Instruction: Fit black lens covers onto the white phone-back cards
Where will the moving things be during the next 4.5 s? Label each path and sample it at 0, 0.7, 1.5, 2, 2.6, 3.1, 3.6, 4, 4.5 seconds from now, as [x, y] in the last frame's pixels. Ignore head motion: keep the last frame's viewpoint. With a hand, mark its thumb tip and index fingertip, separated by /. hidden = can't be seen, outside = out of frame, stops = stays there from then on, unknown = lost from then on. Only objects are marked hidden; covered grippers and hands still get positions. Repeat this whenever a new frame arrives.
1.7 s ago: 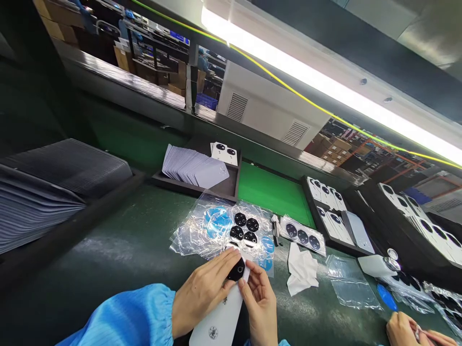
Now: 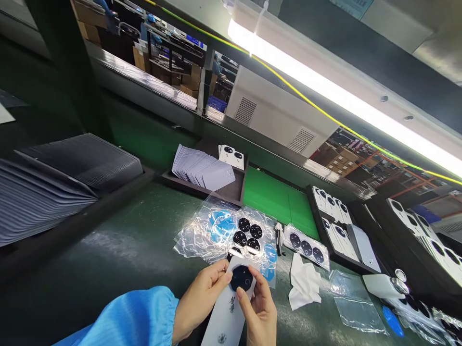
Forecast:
white phone-back card with black lens cover: [230, 309] [231, 310] [228, 308] [222, 309] [218, 309] [220, 307] [220, 302] [218, 301] [216, 299]
left hand: [239, 269]/[232, 282] [235, 267]/[237, 280] [238, 266]/[229, 282] [234, 264]/[223, 281] [234, 261]/[231, 276] [236, 275]/[239, 272] [237, 275]/[238, 267] [236, 272]/[239, 263] [235, 264]/[235, 262]
right hand: [242, 286]/[246, 268] [239, 288]/[245, 271] [240, 288]/[245, 265] [235, 288]/[241, 266] [232, 288]/[239, 269] [233, 288]/[240, 269] [231, 285]/[241, 268] [231, 281]/[240, 266] [241, 273]/[240, 263]

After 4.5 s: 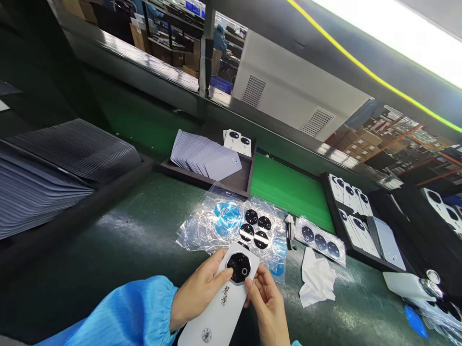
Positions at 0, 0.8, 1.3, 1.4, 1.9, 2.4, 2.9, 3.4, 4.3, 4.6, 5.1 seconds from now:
white phone-back card with black lens cover: [220, 301] [216, 302] [215, 302] [216, 303] [222, 309] [216, 308] [219, 296] [228, 285] [228, 287] [229, 286] [224, 299]
left hand: [241, 265]/[242, 259] [242, 282]/[241, 260] [243, 281]/[242, 263] [243, 280]/[244, 262] [246, 276]/[245, 274] [242, 262]/[232, 266] [235, 276]/[232, 266] [243, 258]/[238, 263] [240, 258]/[231, 264] [241, 248]/[232, 262] [243, 253]/[234, 259]
right hand: [248, 275]/[247, 260] [247, 277]/[242, 293] [240, 274]/[234, 273] [243, 273]/[235, 282] [247, 270]/[244, 277] [244, 265]/[243, 278] [243, 268]/[238, 256] [241, 269]/[237, 265] [241, 265]/[236, 263] [244, 262]/[239, 272] [243, 257]/[238, 261]

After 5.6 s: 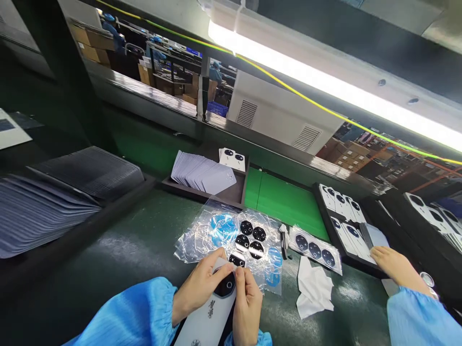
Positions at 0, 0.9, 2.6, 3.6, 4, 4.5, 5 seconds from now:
white phone-back card with black lens cover: [210, 311] [206, 290] [230, 263] [230, 266] stops
left hand: [236, 263]/[224, 271] [232, 247]/[220, 250] [235, 242]/[229, 245] [236, 244]/[231, 246] [237, 243]/[231, 247] [237, 249]/[231, 250] [235, 244]/[230, 246]

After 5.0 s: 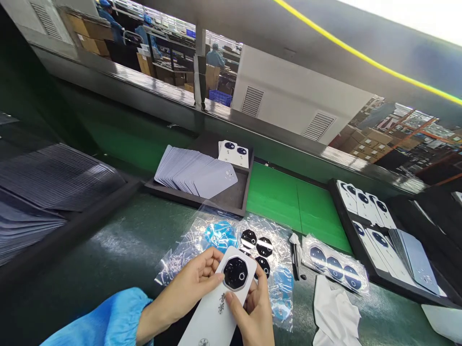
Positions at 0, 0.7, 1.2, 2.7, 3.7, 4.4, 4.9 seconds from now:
white phone-back card with black lens cover: [221, 306] [220, 304] [215, 299] [202, 301] [235, 308] [233, 306] [230, 311]
left hand: [231, 272]/[227, 270] [231, 273]/[226, 271] [227, 269]/[233, 263] [220, 266]/[229, 264] [227, 281]/[231, 241] stops
right hand: [230, 286]/[247, 261] [230, 287]/[248, 262] [233, 287]/[249, 266] [227, 294]/[231, 289] [256, 280]/[253, 270] [255, 281]/[253, 270] [251, 280]/[250, 269]

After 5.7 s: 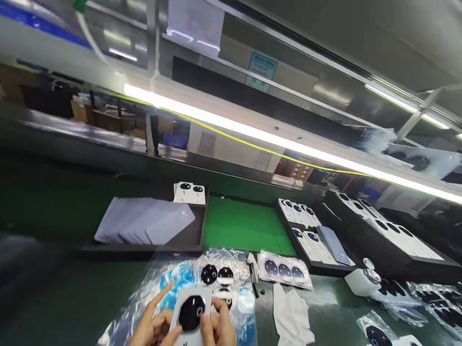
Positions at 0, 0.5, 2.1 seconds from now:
white phone-back card with black lens cover: [191, 327] [217, 261] [252, 187]
left hand: [175, 312]/[167, 279] [215, 237]/[203, 229] [242, 170]/[239, 174]
right hand: [201, 316]/[204, 302] [234, 238]/[227, 251] unknown

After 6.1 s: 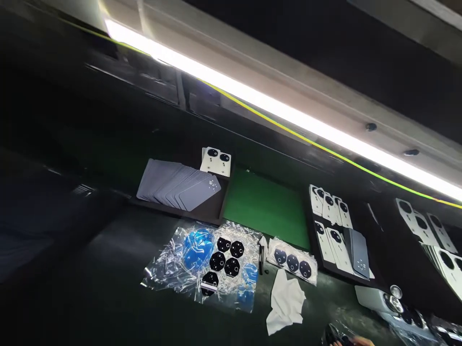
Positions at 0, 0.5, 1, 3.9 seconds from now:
stack of white phone-back cards: [216, 161] [216, 161] [216, 161] [218, 177]

